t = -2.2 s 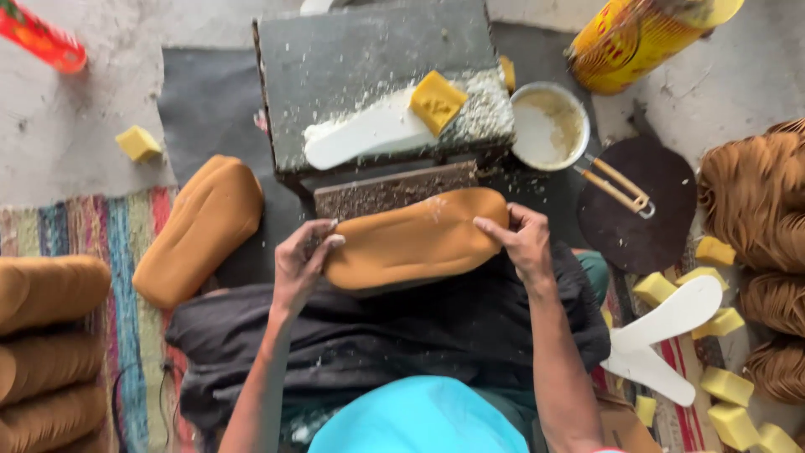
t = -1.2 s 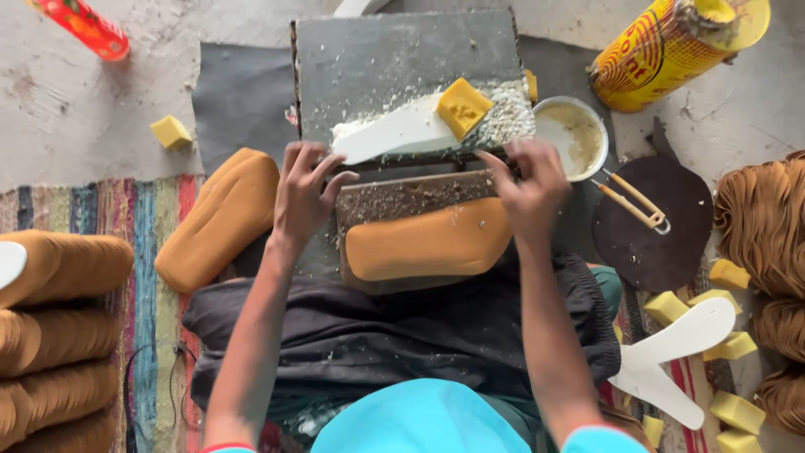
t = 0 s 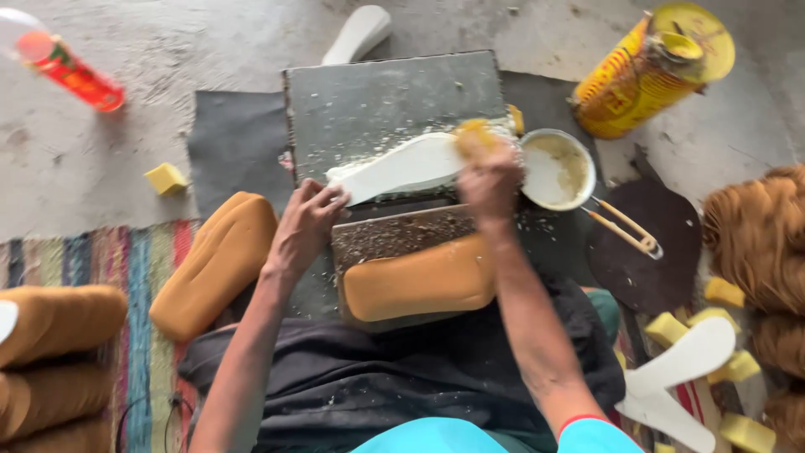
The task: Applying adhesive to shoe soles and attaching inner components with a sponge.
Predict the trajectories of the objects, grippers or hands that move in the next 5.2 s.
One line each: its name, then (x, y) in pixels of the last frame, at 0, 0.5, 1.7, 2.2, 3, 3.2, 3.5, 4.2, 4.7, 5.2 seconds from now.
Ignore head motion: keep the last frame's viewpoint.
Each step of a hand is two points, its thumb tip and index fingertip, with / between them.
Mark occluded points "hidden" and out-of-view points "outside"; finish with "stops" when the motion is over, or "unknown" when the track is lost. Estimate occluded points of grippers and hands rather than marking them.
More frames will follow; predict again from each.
yellow glue sponge: (475, 140) (458, 143) (464, 154) stops
white foam insole: (402, 169) (402, 169) (377, 189) (380, 305) (431, 275) (435, 273) (436, 284) stops
tan sole piece: (213, 266) (213, 266) (213, 266) (213, 266) (213, 266) (213, 266) (213, 266) (213, 266) (217, 272) (338, 387)
left hand: (341, 215)/(350, 195) (373, 165)/(370, 159) (295, 218)/(295, 205) (295, 318)/(296, 304) (367, 287)/(349, 267) (370, 282)/(351, 262) (370, 283)/(347, 263) (234, 234)/(220, 229) (234, 249)/(215, 250) (356, 361)/(366, 358)
right hand: (453, 164)/(458, 147) (459, 159)/(457, 134) (469, 177)/(474, 149) (453, 273)/(458, 248) (487, 258)/(503, 252) (497, 273)/(492, 265) (488, 303)/(451, 262) (411, 400)/(411, 401) (417, 411)/(410, 411) (419, 351)/(457, 290)

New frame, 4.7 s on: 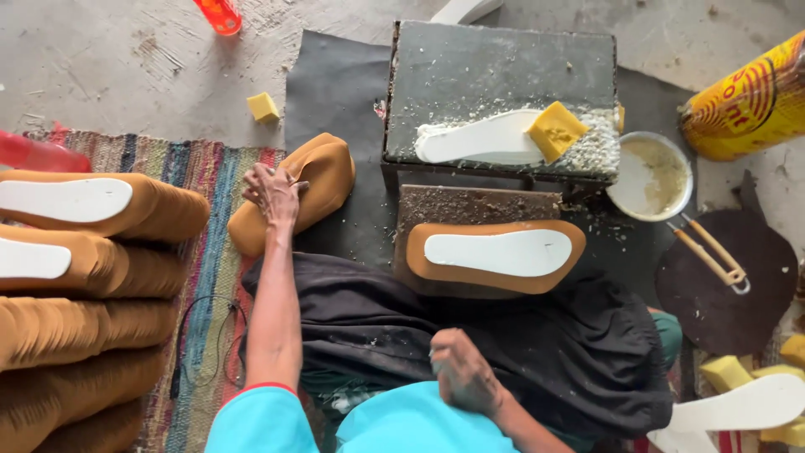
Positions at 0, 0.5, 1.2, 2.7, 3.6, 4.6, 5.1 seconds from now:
yellow glue sponge: (555, 131) (555, 131) (555, 131) (659, 180) (540, 107) (489, 155) (615, 154)
tan sole piece: (294, 193) (401, 303) (511, 239) (497, 255) stops
left hand: (305, 182)/(289, 179) (404, 300)/(415, 298) (425, 245)/(423, 227) (435, 172)/(433, 154) (428, 168)/(429, 162) (424, 167)/(435, 155) (431, 153)/(435, 146)
right hand: (444, 367)/(440, 363) (468, 305)/(521, 255) (562, 248)/(567, 240) (653, 199)/(668, 181) (530, 132)/(533, 124) (495, 184)/(489, 153) (599, 184)/(645, 153)

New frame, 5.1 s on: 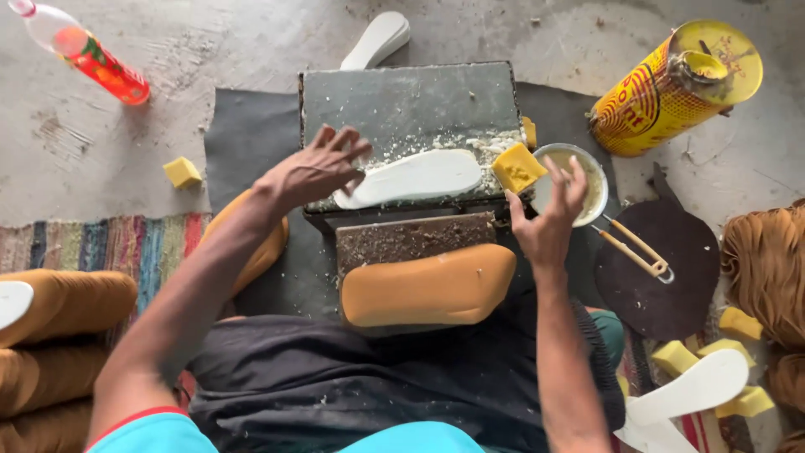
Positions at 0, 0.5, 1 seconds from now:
white foam insole: (409, 179) (395, 256) (429, 277)
left hand: (346, 193)/(349, 186) (300, 265)/(305, 250) (359, 285)/(336, 260)
right hand: (510, 197)/(541, 164) (479, 233)/(485, 211) (496, 259)/(509, 245)

